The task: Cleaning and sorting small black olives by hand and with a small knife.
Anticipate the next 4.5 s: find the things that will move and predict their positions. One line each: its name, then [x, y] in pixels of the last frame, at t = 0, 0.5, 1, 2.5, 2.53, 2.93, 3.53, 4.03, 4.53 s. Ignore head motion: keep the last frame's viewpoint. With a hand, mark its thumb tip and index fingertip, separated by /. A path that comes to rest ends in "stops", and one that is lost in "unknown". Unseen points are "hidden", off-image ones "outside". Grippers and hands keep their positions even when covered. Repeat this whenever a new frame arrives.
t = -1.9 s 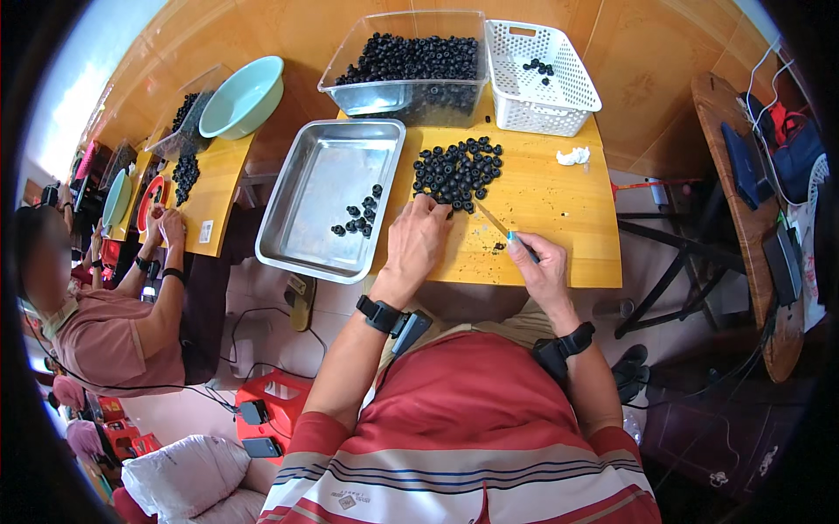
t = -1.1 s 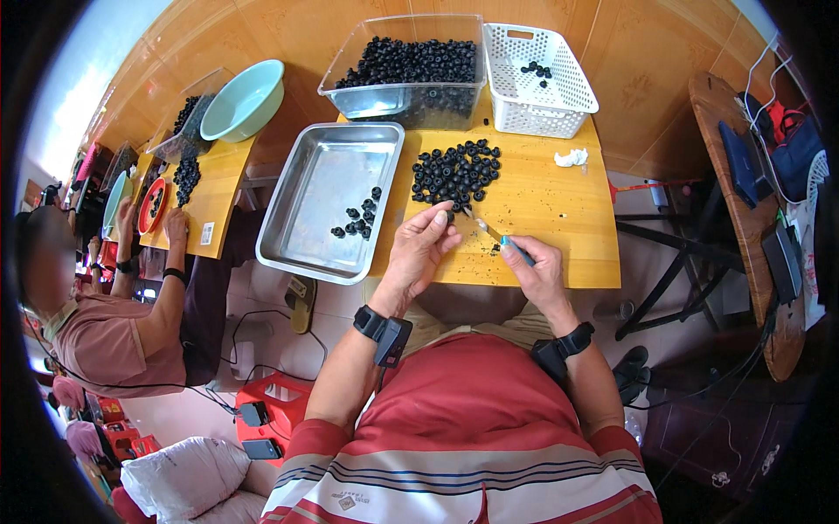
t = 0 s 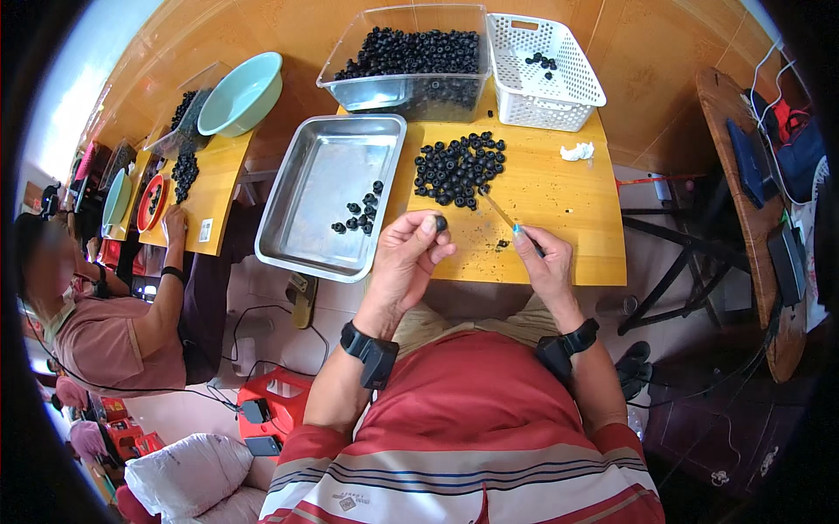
small knife with blue handle: [514, 227] [512, 228] [513, 228] [501, 242] [501, 242] [511, 232] stops
small black olive: [440, 223] [350, 205] hidden hidden hidden hidden hidden hidden hidden
small black olive: hidden hidden hidden [460, 219] [460, 219] [460, 226] [352, 202] [352, 170] [352, 170]
left hand: [428, 223]/[437, 218] [360, 208]/[354, 197] [437, 210]/[439, 194] [450, 222]/[454, 213] [450, 223]/[454, 214] [449, 228]/[454, 218] [351, 210]/[346, 199] [424, 221]/[423, 205] [433, 216]/[432, 209]
right hand: [516, 236]/[516, 231] [515, 237]/[513, 232] [516, 237]/[515, 233] [503, 253]/[507, 242] [503, 253]/[507, 242] [514, 241]/[515, 234] stops

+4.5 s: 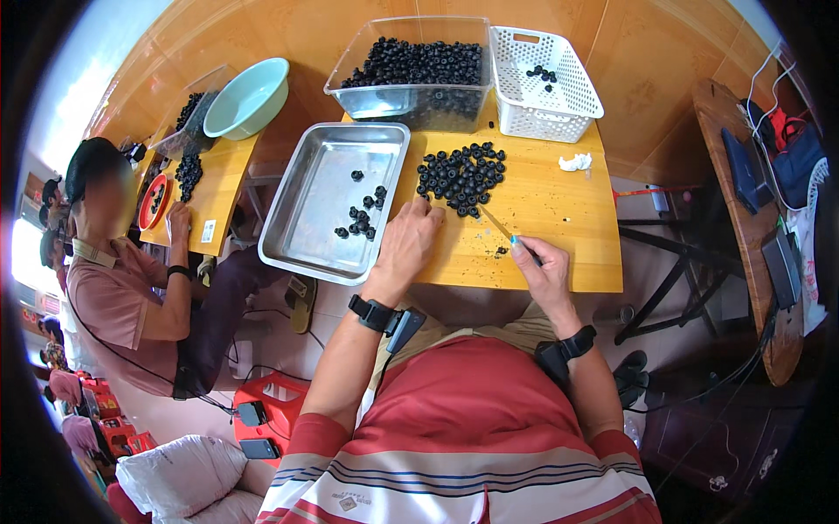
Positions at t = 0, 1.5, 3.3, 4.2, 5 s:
small black olive: hidden [462, 219] [367, 206] hidden hidden
left hand: [435, 223]/[434, 216] [448, 223]/[458, 218] [372, 213]/[367, 202] [425, 222]/[433, 209] [439, 216]/[447, 206]
right hand: [514, 247]/[513, 243] [502, 258]/[505, 248] [509, 248]/[511, 242] stops

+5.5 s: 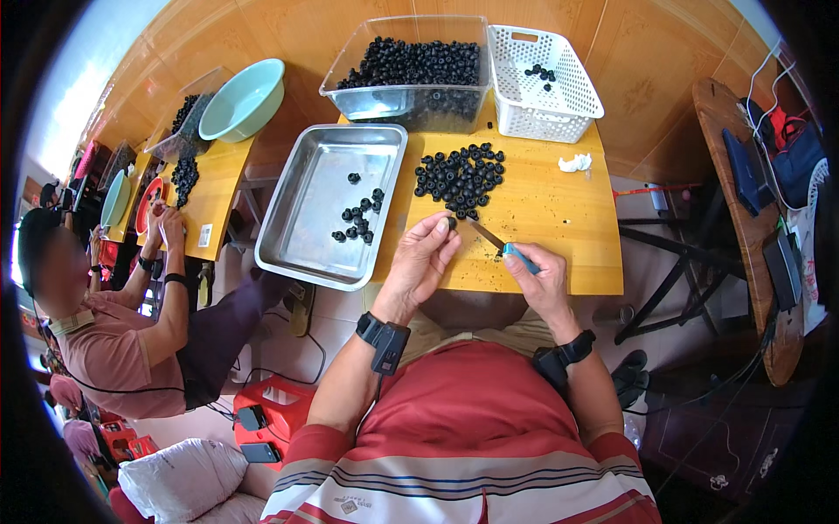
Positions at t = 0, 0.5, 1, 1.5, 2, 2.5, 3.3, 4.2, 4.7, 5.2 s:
small black olive: [451, 223] [458, 227] [460, 235] [375, 211] hidden hidden hidden hidden hidden hidden
small black olive: hidden hidden hidden hidden hidden [463, 223] [453, 225] [459, 222] [461, 230] [449, 232]
left hand: [440, 225]/[447, 215] [448, 229]/[455, 222] [448, 235]/[455, 229] [376, 221]/[374, 213] [443, 233]/[442, 218] [461, 231]/[456, 220] [456, 231]/[454, 223] [448, 227]/[452, 218] [452, 233]/[457, 223] [436, 236]/[442, 225]

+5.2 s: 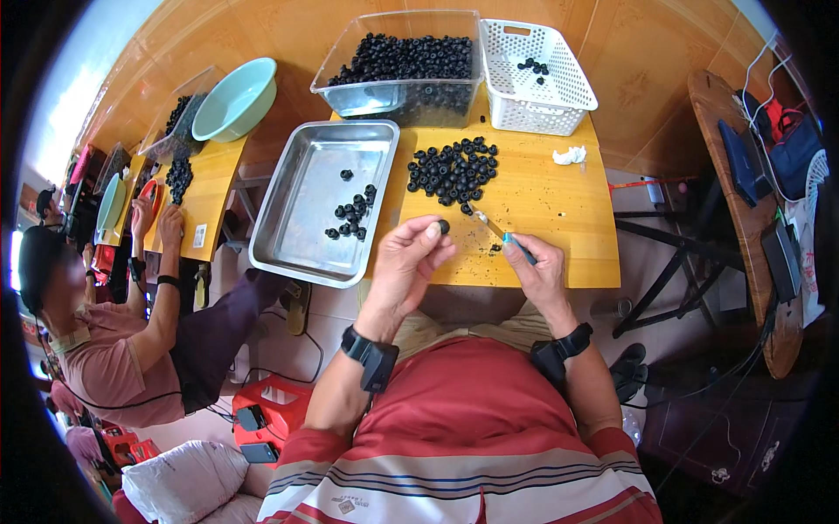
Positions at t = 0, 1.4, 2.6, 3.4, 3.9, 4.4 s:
small knife with blue handle: hidden [514, 230] [498, 242] [495, 244] [505, 234] [509, 233]
small black olive: [443, 227] [344, 175] stops
small black olive: [467, 210] [472, 226] [449, 213] [456, 219] [443, 229] [321, 175]
left hand: [430, 231]/[436, 220] [467, 235]/[468, 217] [437, 213]/[442, 212] [441, 218]/[452, 217] [428, 225]/[434, 221] [404, 211]/[400, 192]

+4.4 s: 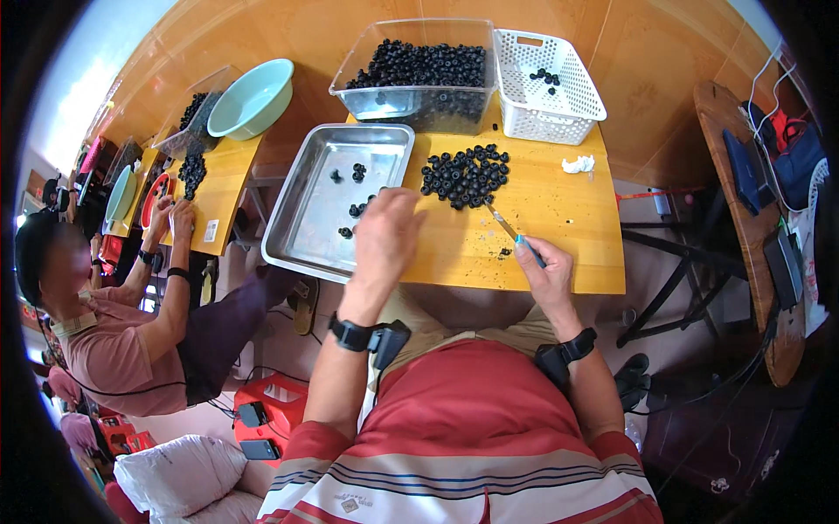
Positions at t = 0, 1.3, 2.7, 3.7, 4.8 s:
small knife with blue handle: [516, 237] [505, 246] [507, 252] [513, 242] [516, 239]
small black olive: [336, 176] [330, 144] stops
small black olive: hidden [461, 219] [468, 232] [352, 197] hidden
left hand: [416, 213]/[412, 195] [453, 222]/[457, 212] [457, 233]/[460, 226] [351, 208]/[348, 199] [454, 215]/[448, 209]
right hand: [518, 247]/[518, 243] [509, 256]/[511, 248] [509, 263]/[510, 252] [514, 251]/[514, 245] [520, 248]/[516, 243]

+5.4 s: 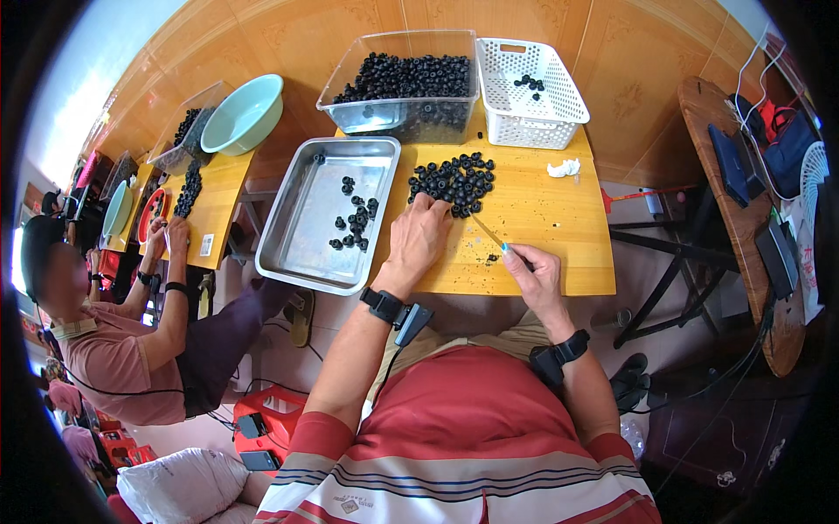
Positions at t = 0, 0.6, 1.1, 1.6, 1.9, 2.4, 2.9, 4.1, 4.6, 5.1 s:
small black olive: hidden [445, 213] [440, 214] [446, 222] [451, 226] [455, 230] [448, 237] [396, 241] [326, 221] [326, 221]
left hand: [446, 221]/[445, 208] [446, 217]/[443, 209] [434, 220]/[437, 208] [436, 223]/[446, 215] [440, 226]/[449, 219] [443, 231]/[452, 225] [439, 237]/[449, 232] [393, 245]/[392, 237] [411, 226]/[406, 215] [457, 227]/[454, 212]

